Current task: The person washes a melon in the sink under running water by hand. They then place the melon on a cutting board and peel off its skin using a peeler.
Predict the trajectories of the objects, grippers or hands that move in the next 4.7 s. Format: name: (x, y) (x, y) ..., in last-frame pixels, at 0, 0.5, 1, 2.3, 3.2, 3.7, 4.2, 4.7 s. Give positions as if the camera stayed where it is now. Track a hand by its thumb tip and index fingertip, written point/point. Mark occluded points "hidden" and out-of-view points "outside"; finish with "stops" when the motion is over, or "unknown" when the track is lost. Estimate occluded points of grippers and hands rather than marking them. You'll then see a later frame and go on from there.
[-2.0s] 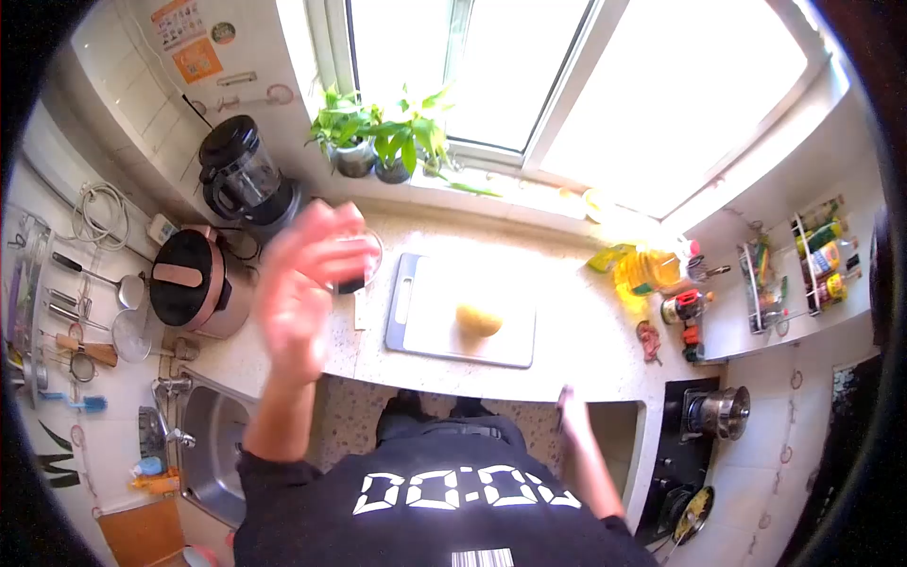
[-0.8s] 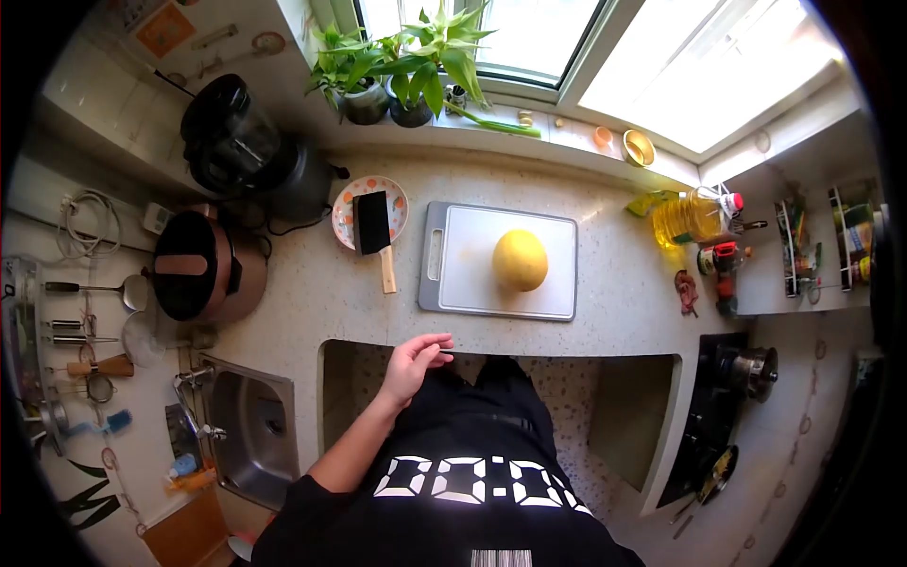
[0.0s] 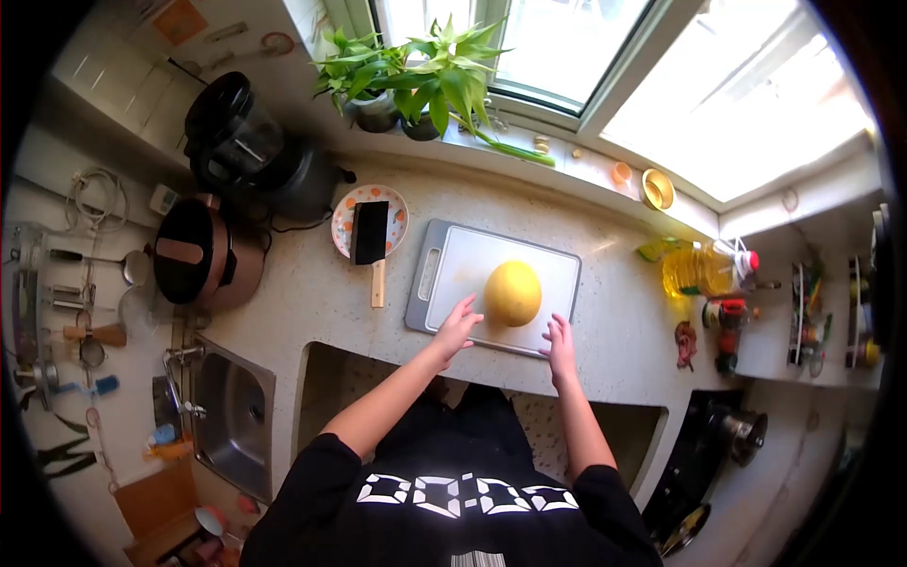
yellow melon: (513, 293) (494, 314) (350, 441) (244, 424) (246, 404) stops
left hand: (479, 315)/(473, 297) (459, 294)/(476, 293) (309, 451)/(321, 432) (217, 437)/(217, 422) (216, 408)/(215, 402) (214, 407)/(222, 396) (209, 423)/(217, 417) (211, 411)/(221, 408)
right hand: (553, 324)/(552, 317) (514, 293)/(511, 286) (337, 440)/(324, 427) (197, 387)/(191, 364) (222, 385)/(226, 392) (217, 390)/(223, 383) (223, 396)/(226, 405) (220, 391)/(226, 396)

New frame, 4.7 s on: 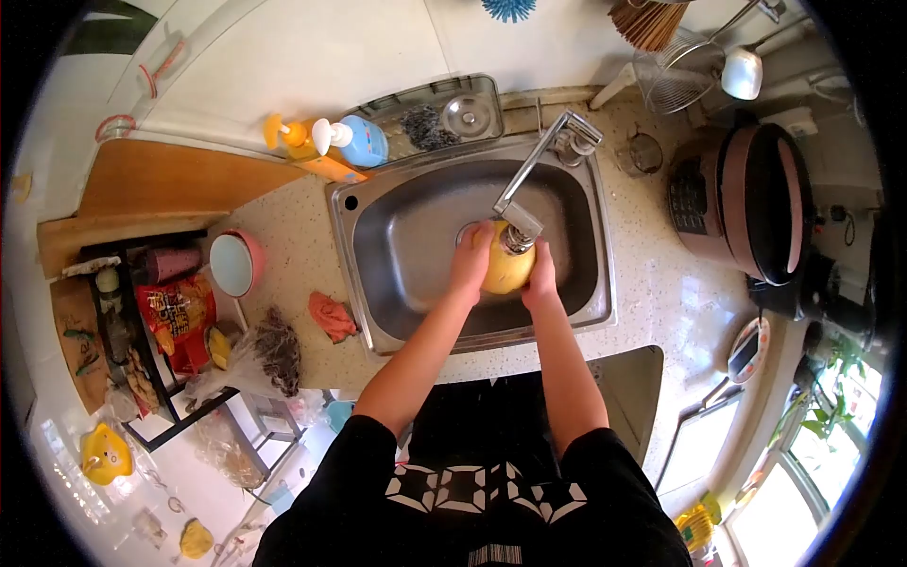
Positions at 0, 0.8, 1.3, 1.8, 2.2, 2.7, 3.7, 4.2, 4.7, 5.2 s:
left hand: (486, 224)/(488, 225) (488, 228)/(492, 222) (477, 239)/(481, 239) (468, 239)/(495, 256) (464, 234)/(484, 231) (465, 240)/(491, 241) (475, 223)/(495, 223) (482, 254)/(502, 269) (480, 227)/(499, 229) (460, 240)/(491, 228)
right hand: (538, 232)/(517, 230) (528, 241)/(522, 246) (519, 239)/(512, 232) (529, 235)/(522, 231) (536, 237)/(534, 255) (532, 230)/(513, 232) (543, 244)/(532, 265) (538, 228)/(518, 228) (539, 256)/(517, 248) (549, 212)/(544, 195)

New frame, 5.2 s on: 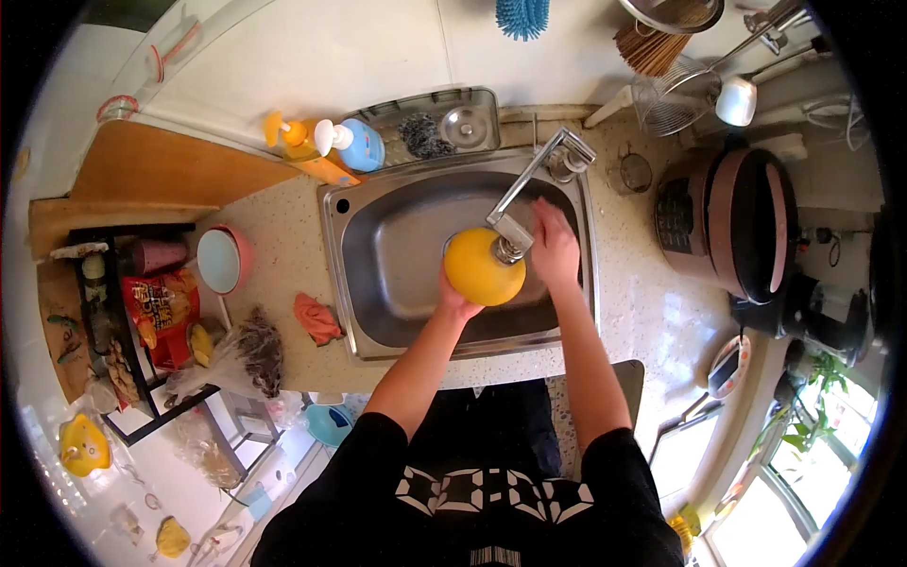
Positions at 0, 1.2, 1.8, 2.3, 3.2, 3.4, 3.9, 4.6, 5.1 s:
yellow melon: (483, 266) (472, 301) (476, 330) (587, 413) (684, 484) (695, 473) (696, 469) stops
left hand: (450, 249)/(481, 239) (446, 276)/(458, 301) (447, 317)/(455, 293) (585, 421)/(590, 374) (690, 486)/(698, 461) (702, 474)/(706, 451) (703, 468)/(705, 444) (670, 463)/(667, 429) (602, 382)/(593, 330)
right hand: (539, 226)/(535, 209) (503, 270)/(477, 276) (523, 314)/(508, 291) (619, 418)/(614, 390) (686, 492)/(687, 486) (699, 481)/(698, 475) (695, 482)/(693, 474) (693, 466)/(708, 462) (682, 389)/(713, 373)

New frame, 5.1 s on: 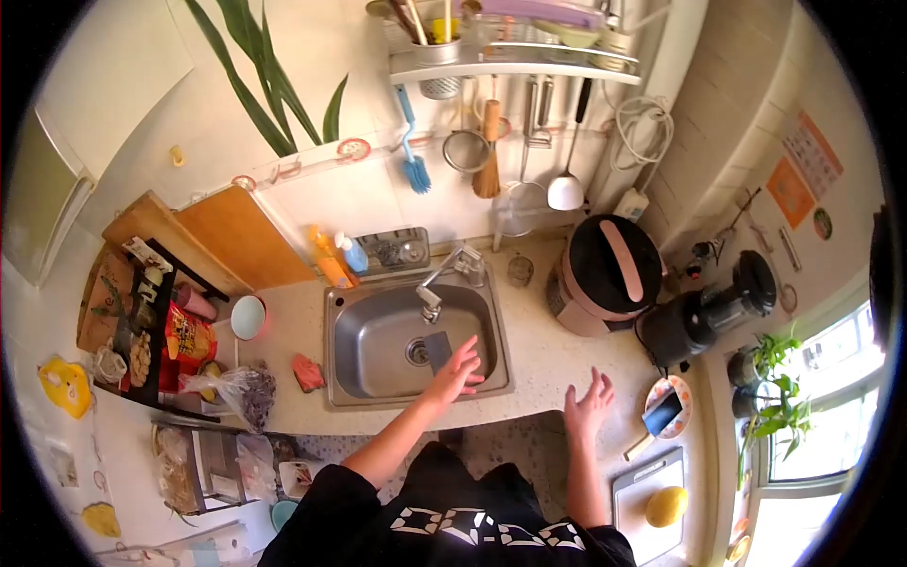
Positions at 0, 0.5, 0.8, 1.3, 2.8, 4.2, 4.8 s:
metal peeler: (541, 118) (541, 118) (541, 118) (544, 113) (626, 504) (669, 536) (674, 521)
left hand: (477, 359)/(473, 337) (449, 271)/(446, 253) (476, 235)/(471, 216) (534, 186)/(528, 165) (584, 443)/(595, 428) (677, 509)/(682, 493) (678, 510)/(681, 497)
right hand: (574, 392)/(597, 371) (526, 302)/(527, 284) (534, 244)/(540, 226) (543, 117)/(554, 108) (614, 518)/(616, 514) (668, 543)/(662, 542) (675, 529)/(668, 529)

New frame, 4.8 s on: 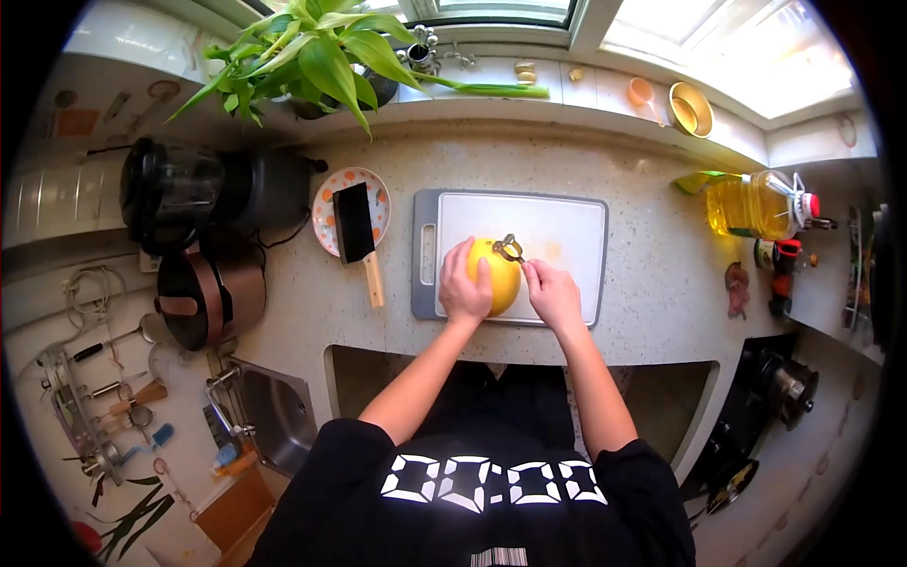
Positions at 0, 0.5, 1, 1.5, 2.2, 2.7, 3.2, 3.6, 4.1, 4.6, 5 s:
metal peeler: (516, 255) (517, 262) (520, 278) (518, 299) (544, 278) (552, 241) (518, 232) (509, 247) (518, 255) (522, 259) (526, 284)
strip of yellow melon peel: hidden hidden hidden hidden hidden (546, 248) (571, 253) stops
left hand: (483, 260)/(471, 240) (480, 257)/(471, 239) (469, 240)/(466, 229) (463, 240)/(462, 231) (457, 245)/(456, 237) (463, 241)/(464, 232) (475, 245)/(470, 231) (479, 250)/(475, 236) (485, 252)/(484, 237) (487, 251)/(488, 237) (474, 240)/(477, 229)
right hand: (526, 266)/(527, 267) (525, 273)/(528, 280) (526, 291)/(529, 298) (522, 316)/(525, 318) (524, 297)/(538, 288) (532, 257)/(536, 254) (530, 246)/(533, 254) (519, 256)/(531, 266) (525, 268)/(537, 278) (527, 276)/(539, 287) (526, 301)/(539, 310)

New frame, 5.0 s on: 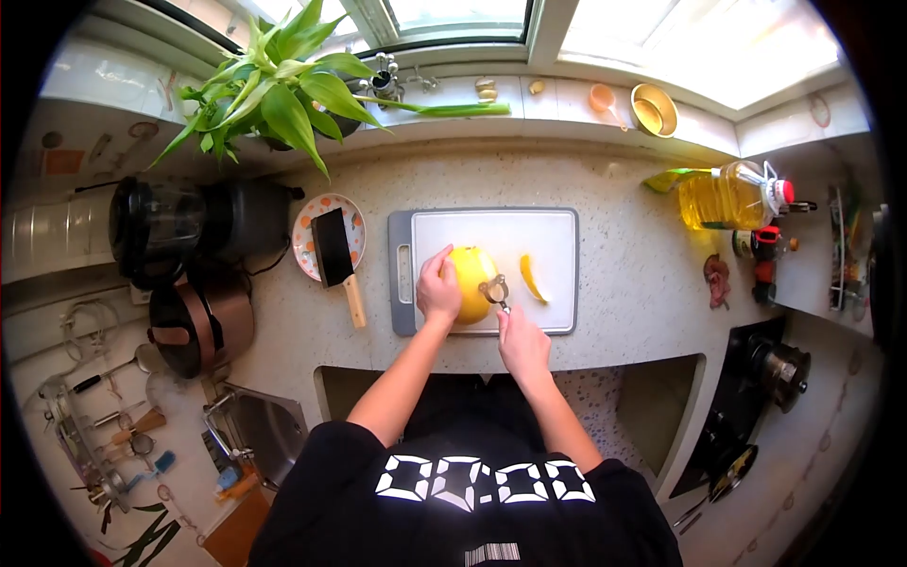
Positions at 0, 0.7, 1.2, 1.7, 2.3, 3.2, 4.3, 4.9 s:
metal peeler: (499, 296) (530, 306) (517, 254) (514, 254) (486, 255) (498, 297) (525, 279) (488, 257)
strip of yellow melon peel: hidden (477, 259) (485, 266) (508, 260) stops
left hand: (446, 258)/(449, 247) (428, 263)/(434, 253) (435, 261)/(438, 252) (454, 264)/(441, 247) (461, 265)/(444, 248) (440, 254)/(433, 246) (431, 255)/(427, 251) (463, 266)/(453, 248)
right hand: (499, 313)/(513, 321) (510, 324)/(526, 325) (502, 268)/(506, 269) (518, 270)/(519, 269) (495, 261)/(503, 275) (499, 308)/(502, 321) (523, 294)/(513, 300) (501, 263)/(507, 276)

